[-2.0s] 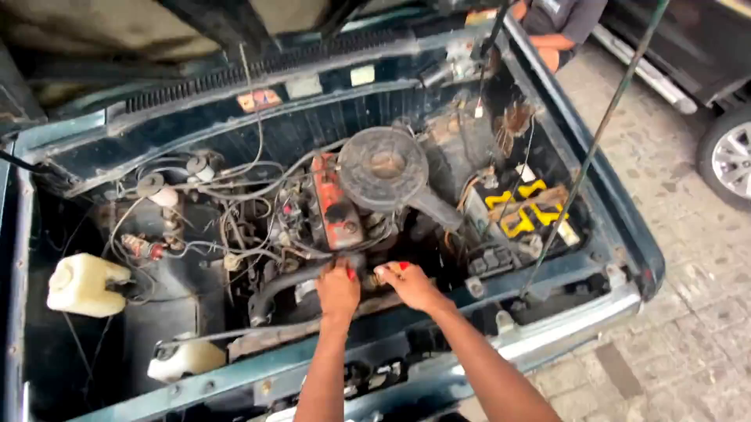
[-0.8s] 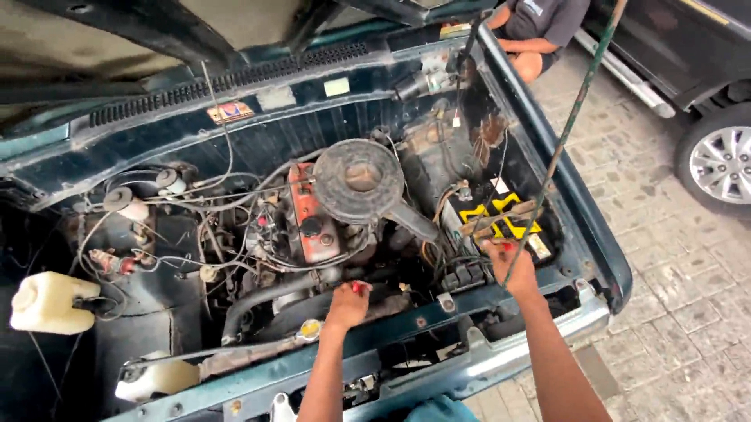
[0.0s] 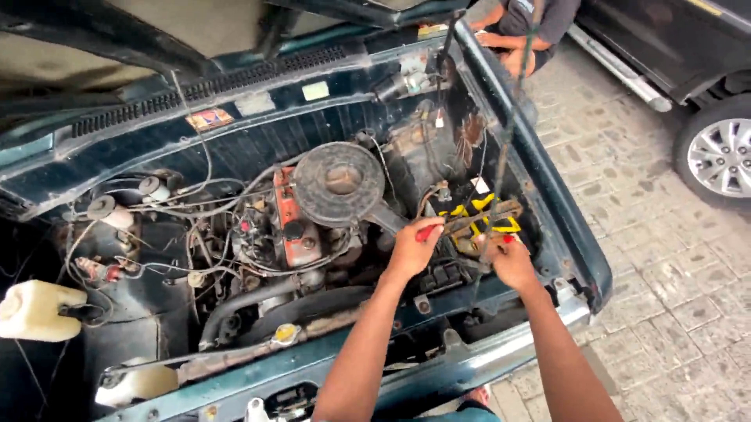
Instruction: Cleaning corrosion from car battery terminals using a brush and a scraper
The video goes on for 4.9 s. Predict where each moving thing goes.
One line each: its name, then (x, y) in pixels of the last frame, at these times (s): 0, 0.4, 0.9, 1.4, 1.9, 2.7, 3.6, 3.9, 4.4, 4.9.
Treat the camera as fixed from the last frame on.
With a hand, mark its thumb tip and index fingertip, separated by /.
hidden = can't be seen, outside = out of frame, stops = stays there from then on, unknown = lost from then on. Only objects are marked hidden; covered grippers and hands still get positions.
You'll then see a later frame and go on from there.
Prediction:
red-handled brush with dark tip: (432, 230) (460, 228) (428, 218) (522, 263) (554, 245) (511, 244) (498, 226) (501, 222) (507, 222) (487, 209)
red-handled brush with pale bristles: (495, 240) (511, 236) (521, 219) (528, 202) (539, 210) (546, 204) (527, 205) (537, 225) (528, 230) (538, 225)
left hand: (440, 228)/(445, 221) (466, 228)/(473, 220) (434, 211)/(435, 205) (557, 270)/(540, 268) (559, 239)/(553, 239) (520, 232)/(513, 234) (502, 218)/(498, 211) (505, 213)/(499, 206) (511, 213)/(507, 205) (490, 201)/(484, 192)
right hand: (487, 245)/(484, 256) (500, 234)/(504, 248) (506, 217)/(507, 223) (523, 200)/(517, 207) (531, 213)/(528, 212) (537, 209)/(534, 206) (519, 206)/(513, 212) (528, 229)/(523, 232) (524, 231)/(522, 237) (532, 229)/(527, 235)

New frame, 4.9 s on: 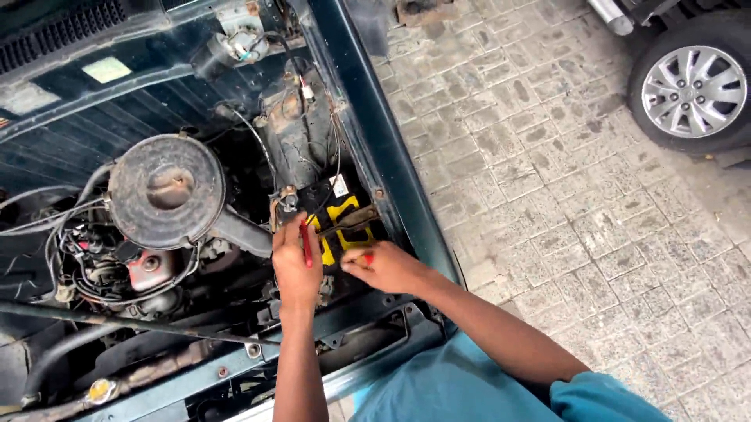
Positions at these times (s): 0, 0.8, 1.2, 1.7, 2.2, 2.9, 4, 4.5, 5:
red-handled brush with dark tip: (305, 238) (302, 236) (306, 247) (312, 259) (316, 255) (322, 258) (342, 283) (320, 279) (316, 280)
red-handled brush with pale bristles: (357, 260) (342, 228) (349, 220) (359, 223) (356, 249) (365, 261) (383, 239) (336, 223) (334, 214)
left hand: (309, 227)/(304, 215) (309, 223)/(315, 215) (313, 231)/(318, 222) (321, 247)/(325, 237) (325, 239)/(330, 231) (333, 247)/(337, 236) (346, 277)/(351, 265) (324, 270)/(329, 257) (321, 272)/(324, 260)
right hand: (345, 269)/(343, 273) (333, 232)/(325, 225) (341, 222)/(333, 218) (353, 225)/(345, 221) (352, 260)/(347, 261) (363, 265)/(349, 262) (377, 248)/(371, 237) (333, 230)/(327, 223) (334, 222)/(330, 219)

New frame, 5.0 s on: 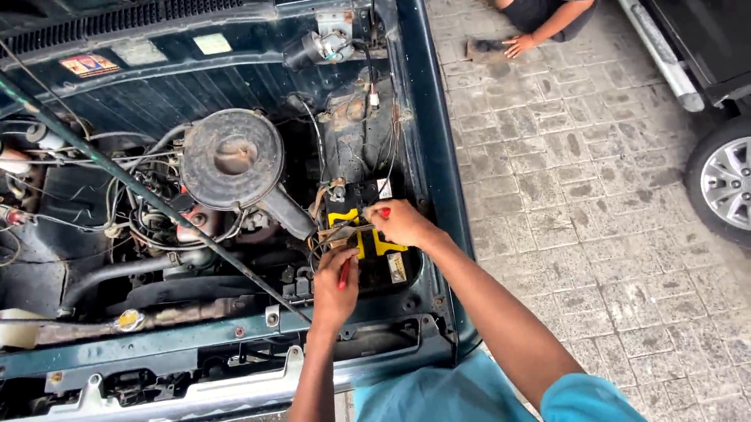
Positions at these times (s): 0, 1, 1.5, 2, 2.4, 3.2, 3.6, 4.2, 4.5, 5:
red-handled brush with dark tip: (346, 267) (356, 264) (357, 263) (357, 264) (357, 263) (357, 260) (356, 263) (336, 224) (354, 215) (364, 248)
red-handled brush with pale bristles: (375, 212) (379, 213) (374, 222) (377, 219) (373, 219) (379, 218) (377, 220) (386, 220) (383, 270) (391, 261)
left hand: (353, 261)/(358, 251) (363, 256)/(370, 246) (364, 253)/(371, 244) (365, 252)/(372, 243) (366, 251)/(373, 242) (366, 248)/(373, 238) (364, 250)/(371, 240) (342, 214)/(343, 200) (355, 208)/(357, 198) (365, 239)/(363, 226)
right hand: (375, 219)/(370, 217) (374, 221)/(371, 211) (370, 230)/(364, 221) (372, 225)/(367, 218) (367, 226)/(363, 216) (375, 226)/(369, 217) (374, 226)/(370, 218) (377, 223)/(378, 213) (373, 276)/(371, 261) (382, 262)/(381, 265)

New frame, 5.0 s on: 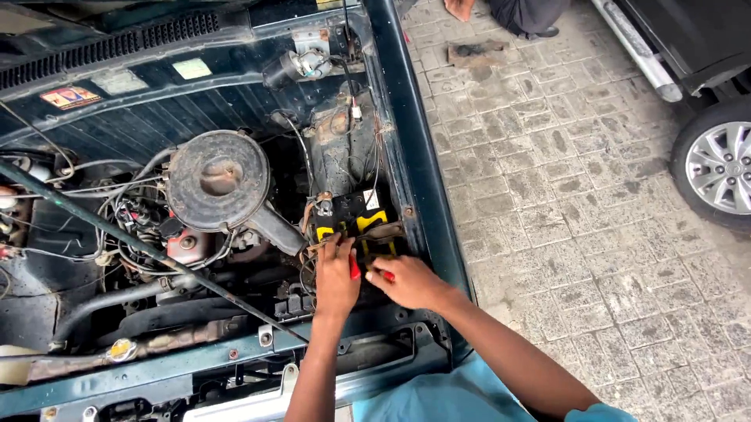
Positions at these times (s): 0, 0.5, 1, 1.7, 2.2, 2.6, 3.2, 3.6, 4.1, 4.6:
red-handled brush with dark tip: (353, 260) (362, 288) (355, 273) (341, 270) (360, 266) (366, 257) (372, 260) (371, 245) (384, 235) (389, 230)
red-handled brush with pale bristles: (379, 272) (385, 273) (390, 263) (381, 246) (383, 229) (377, 213) (370, 209) (355, 183) (358, 198) (360, 202)
left hand: (353, 251)/(351, 239) (365, 279)/(366, 265) (362, 264)/(363, 255) (347, 261)/(349, 249) (361, 253)/(362, 247) (357, 244)/(352, 237) (366, 247)/(360, 243) (365, 233)/(361, 231) (377, 224)/(368, 222) (381, 222)/(372, 222)
right hand: (370, 274)/(370, 276) (376, 275)/(370, 272) (381, 274)/(374, 255) (373, 254)/(381, 276) (379, 241)/(369, 221) (382, 223)/(364, 212) (368, 211)/(366, 219) (360, 191)/(346, 195) (359, 200)/(348, 212) (360, 204)/(350, 215)

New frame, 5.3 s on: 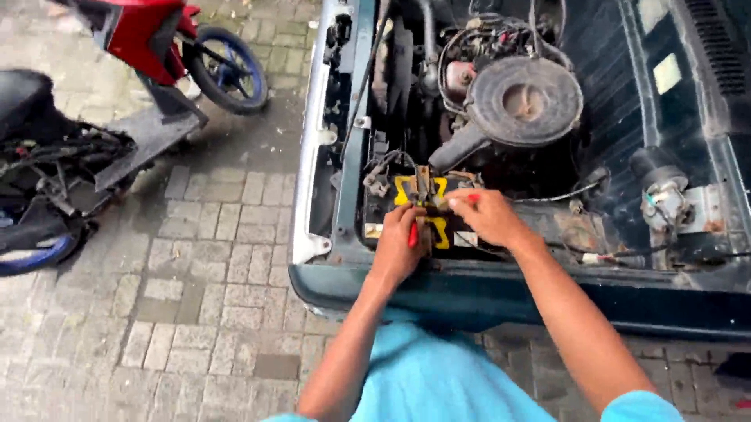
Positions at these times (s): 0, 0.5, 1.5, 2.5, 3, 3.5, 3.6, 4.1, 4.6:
red-handled brush with dark tip: (414, 229) (417, 219) (403, 215) (335, 187) (382, 189) (407, 196) (398, 202) (386, 218) (385, 218)
red-handled brush with pale bristles: (458, 200) (456, 193) (450, 195) (452, 186) (452, 187) (457, 187) (467, 181) (467, 161) (449, 161)
left hand: (422, 219)/(423, 212) (423, 209)/(425, 200) (414, 204)/(419, 196) (343, 175)/(348, 169) (395, 182)/(403, 177) (419, 187)/(424, 181) (412, 192)/(417, 186) (398, 208)/(400, 197) (394, 208)/(398, 198)
right hand: (452, 200)/(445, 194) (451, 197)/(443, 187) (445, 195)/(440, 190) (446, 188)/(441, 181) (445, 187)/(441, 181) (452, 183)/(456, 201) (470, 174)/(471, 197) (466, 165)/(460, 157) (445, 161)/(447, 178)

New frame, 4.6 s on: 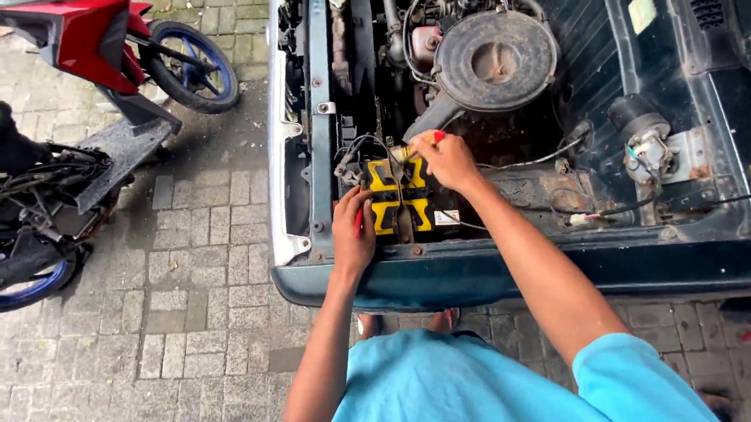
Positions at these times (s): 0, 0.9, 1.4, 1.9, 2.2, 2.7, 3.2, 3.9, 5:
red-handled brush with dark tip: (360, 213) (362, 212) (352, 192) (363, 180) (357, 181) (347, 197) (341, 214) (324, 211) (314, 222)
red-handled brush with pale bristles: (420, 144) (439, 159) (449, 145) (442, 151) (443, 146) (434, 167) (447, 162) (431, 157) (366, 185)
left hand: (368, 202)/(371, 190) (370, 203)/(371, 191) (365, 184)/(374, 179) (367, 177)/(372, 178) (368, 180)/(375, 177) (357, 187)/(361, 180) (351, 201)/(358, 195) (331, 199)/(339, 191) (317, 210)/(327, 204)
right hand: (415, 145)/(420, 161) (434, 158)/(432, 173) (449, 146)/(442, 143) (439, 150)/(434, 148) (441, 150)/(435, 146) (434, 163)/(444, 183) (453, 158)/(462, 178) (426, 153)/(427, 167) (366, 189)/(357, 190)

